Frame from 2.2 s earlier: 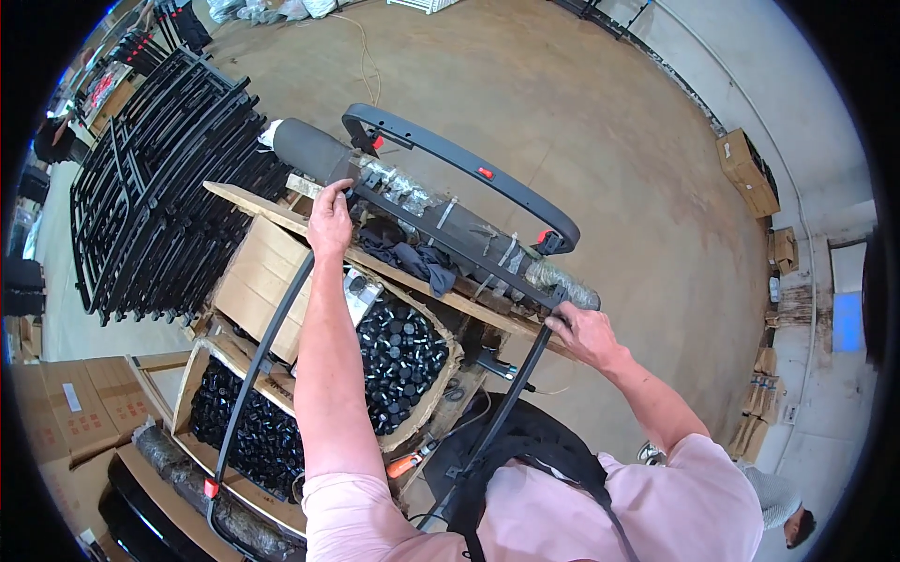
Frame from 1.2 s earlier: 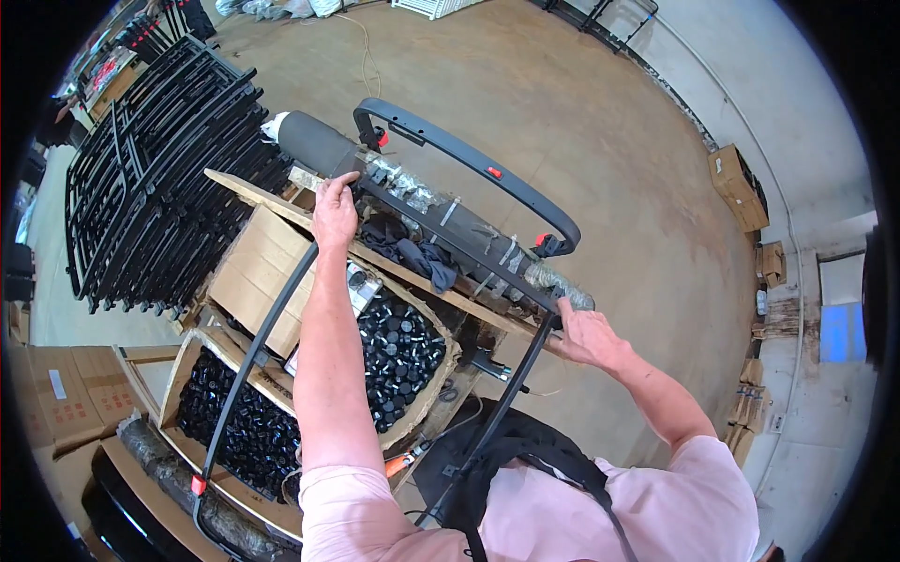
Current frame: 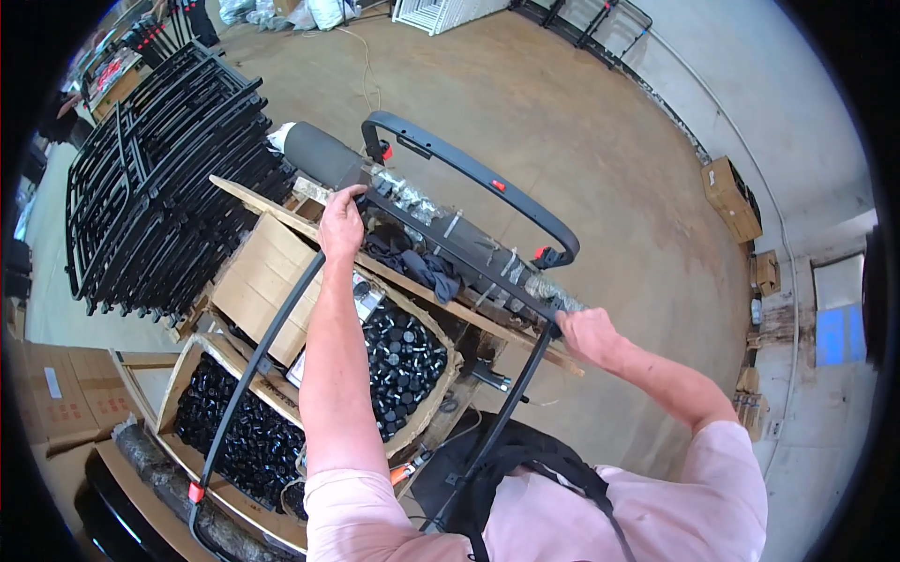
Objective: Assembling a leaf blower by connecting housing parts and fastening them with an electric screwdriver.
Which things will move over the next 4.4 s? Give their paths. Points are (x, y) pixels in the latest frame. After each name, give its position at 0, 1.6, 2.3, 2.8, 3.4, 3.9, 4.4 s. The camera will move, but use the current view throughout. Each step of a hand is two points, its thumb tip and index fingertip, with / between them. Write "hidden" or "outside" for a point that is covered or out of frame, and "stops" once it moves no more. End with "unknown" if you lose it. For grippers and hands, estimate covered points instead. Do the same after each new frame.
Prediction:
black tubular metal frame with red clips: (405, 344) (360, 370) (358, 381) (341, 398) (347, 398) (325, 402) (325, 402)
left hand: (351, 192)/(362, 184) (337, 201)/(320, 184) (401, 516)/(400, 516) (404, 510)/(406, 516) (400, 504)/(400, 507) outside outside
right hand: (573, 335)/(573, 333) (538, 324)/(557, 324) (375, 178)/(378, 174) (370, 184)/(372, 180) (353, 180)/(367, 171) (409, 288)/(413, 271) (487, 425)/(490, 411)

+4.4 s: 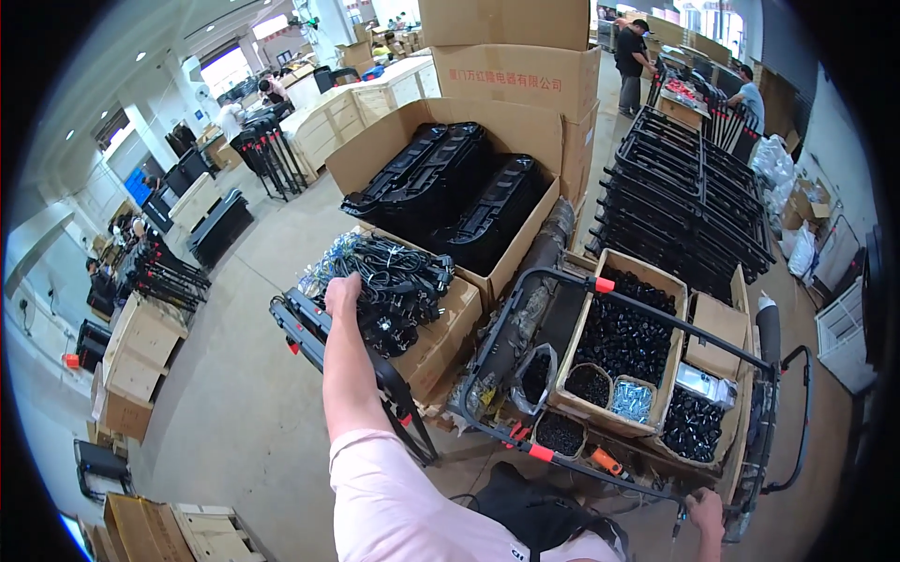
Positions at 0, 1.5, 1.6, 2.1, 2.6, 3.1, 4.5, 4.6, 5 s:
black power cord with colored wire ends: (352, 281) (613, 455) (616, 465) (647, 496) (671, 559) (622, 559) (481, 478) stops
left hand: (351, 277)/(344, 287) (619, 444)/(616, 468) (615, 459)/(612, 483) (591, 502)/(587, 499) (677, 481)/(686, 457) (612, 506)/(619, 506) (481, 442)/(484, 451) stops
right hand: (692, 499)/(695, 499) (720, 360)/(719, 359) (735, 368)/(733, 366) (746, 419)/(727, 415) (695, 528)/(671, 538) (627, 540)/(608, 552) (481, 474)/(473, 486) stops

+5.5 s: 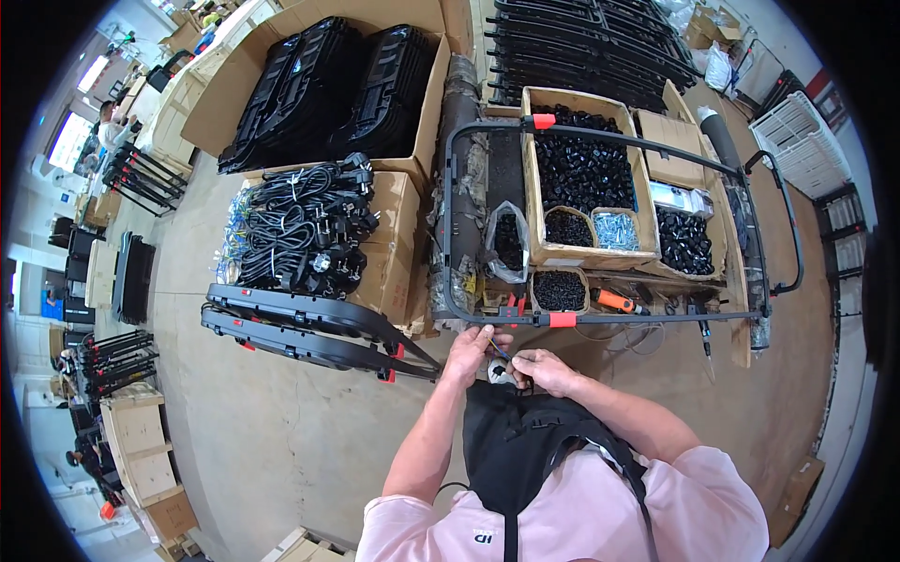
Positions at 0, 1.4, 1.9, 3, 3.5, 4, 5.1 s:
black power cord with colored wire ends: (516, 365) (499, 354) (495, 349) (487, 318) (486, 316) (484, 310) (496, 331)
left hand: (492, 328)/(501, 334) (488, 378)/(488, 375) (494, 385)/(494, 383) (485, 354)/(487, 365) (487, 328)/(495, 332) (490, 329)/(498, 331) (496, 338)/(501, 333)
right hand: (513, 360)/(510, 376) (493, 339)/(486, 347) (504, 318)/(512, 320) (492, 227)/(484, 236) (473, 253)/(477, 267) (464, 258)/(469, 255) (505, 249)/(508, 248)

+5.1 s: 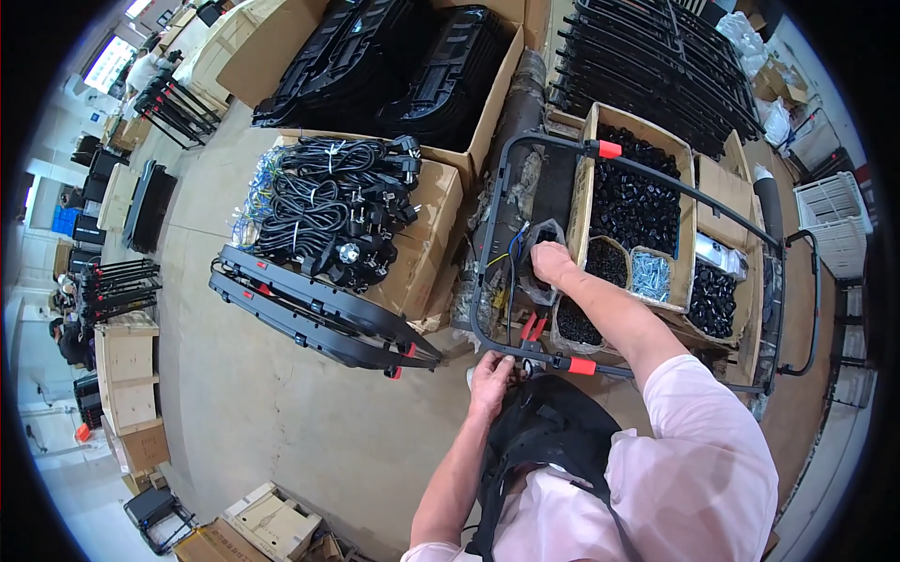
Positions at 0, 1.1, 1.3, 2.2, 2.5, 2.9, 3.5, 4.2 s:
black power cord with colored wire ends: (512, 348) (510, 355) (508, 355) (501, 359) stops
small black cord clip: hidden (536, 373) (511, 351) (501, 360) (488, 355) (500, 359) stops
left hand: (511, 356)/(516, 351) (507, 350)/(508, 356) (503, 347)/(503, 353) (499, 358)/(500, 363) (497, 362)/(498, 361) (497, 366)/(501, 362) (497, 365)/(502, 369) (498, 364)/(500, 372)
right hand: (537, 263)/(540, 262) (535, 370)/(531, 373) (512, 352)/(510, 356) (512, 366)/(506, 352) (502, 362)/(496, 354) (512, 361)/(511, 350) (509, 370)/(506, 359) (505, 368)/(502, 362)

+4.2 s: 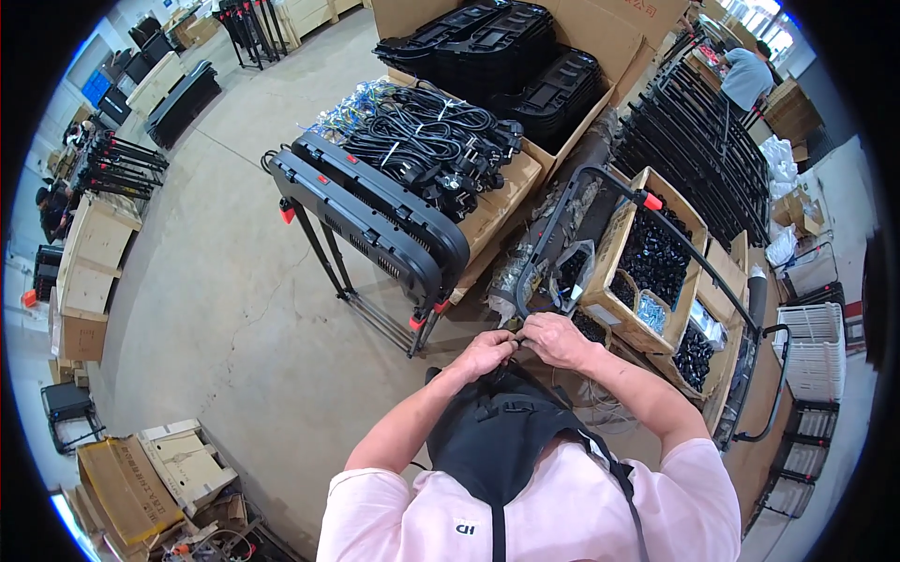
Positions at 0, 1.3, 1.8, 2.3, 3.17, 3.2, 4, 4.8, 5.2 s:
black power cord with colored wire ends: (515, 340) (514, 356) (503, 356) (489, 351) (484, 345) (486, 345) (511, 331) (504, 336) (508, 324)
red-handled pliers: hidden (549, 331) (536, 377) (531, 366) (527, 368) (527, 368) (528, 360) (523, 367) (539, 355)
left hand: (516, 345)/(515, 353) (512, 353)/(513, 360) (520, 341)/(523, 347) (516, 338)/(516, 345) (512, 334)/(516, 340) (511, 332)/(512, 337) (557, 307)/(539, 304) (555, 302)/(537, 301) (556, 293)/(555, 280)
right hand: (529, 345)/(528, 338) (522, 334)/(537, 336) (525, 390)/(533, 386) (522, 386)/(534, 366) (504, 395)/(536, 358) (506, 394)/(538, 357) (496, 376)/(531, 347) (512, 393)/(532, 372) (522, 354)/(531, 355)

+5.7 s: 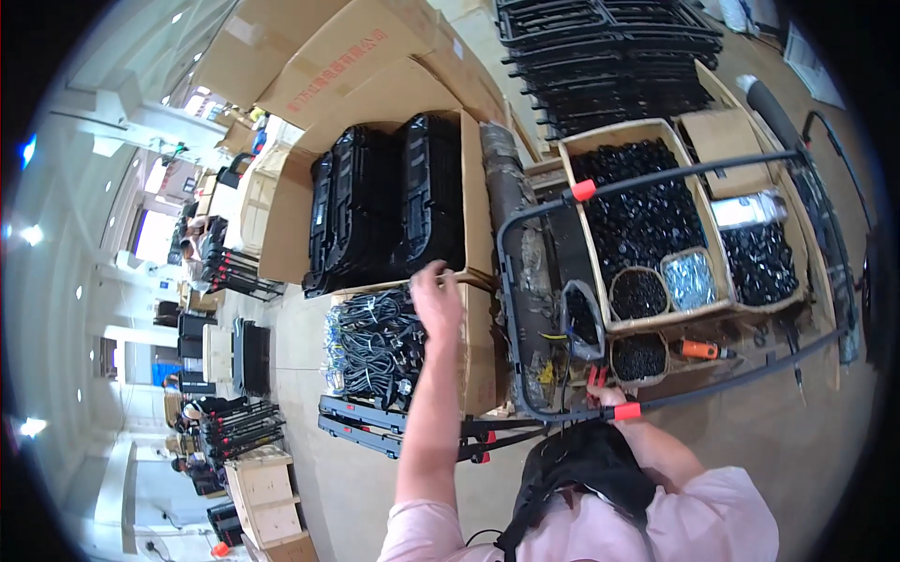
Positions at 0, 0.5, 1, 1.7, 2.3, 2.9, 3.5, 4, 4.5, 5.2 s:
black vented plastic housing cover: (322, 225) (323, 218) (436, 209) (544, 311) (531, 299) stops
handful of small black screws: hidden hidden hidden hidden hidden hidden (630, 355) (633, 358) (651, 355) (633, 373)
orange electric screwdriver: (703, 350) (703, 350) (703, 350) (703, 350) (703, 350) (703, 350) (707, 350) (727, 359) (747, 435) (730, 370)
left hand: (447, 272)/(438, 264) (354, 231)/(342, 230) (464, 320)/(458, 318) (540, 400)/(521, 380) (596, 364)/(597, 352) (645, 373)/(655, 358) (640, 352)/(637, 354) (645, 345)/(649, 354) (656, 341)/(664, 349) (625, 352)/(637, 351)
right hand: (589, 388)/(595, 398) (683, 437)/(681, 436) (590, 312)/(589, 290) (565, 353)/(575, 350) (674, 338)/(669, 336) (698, 427)/(691, 432) (680, 341)/(677, 350) (709, 360)/(706, 360) (726, 432)/(739, 408) (692, 384)/(699, 343)

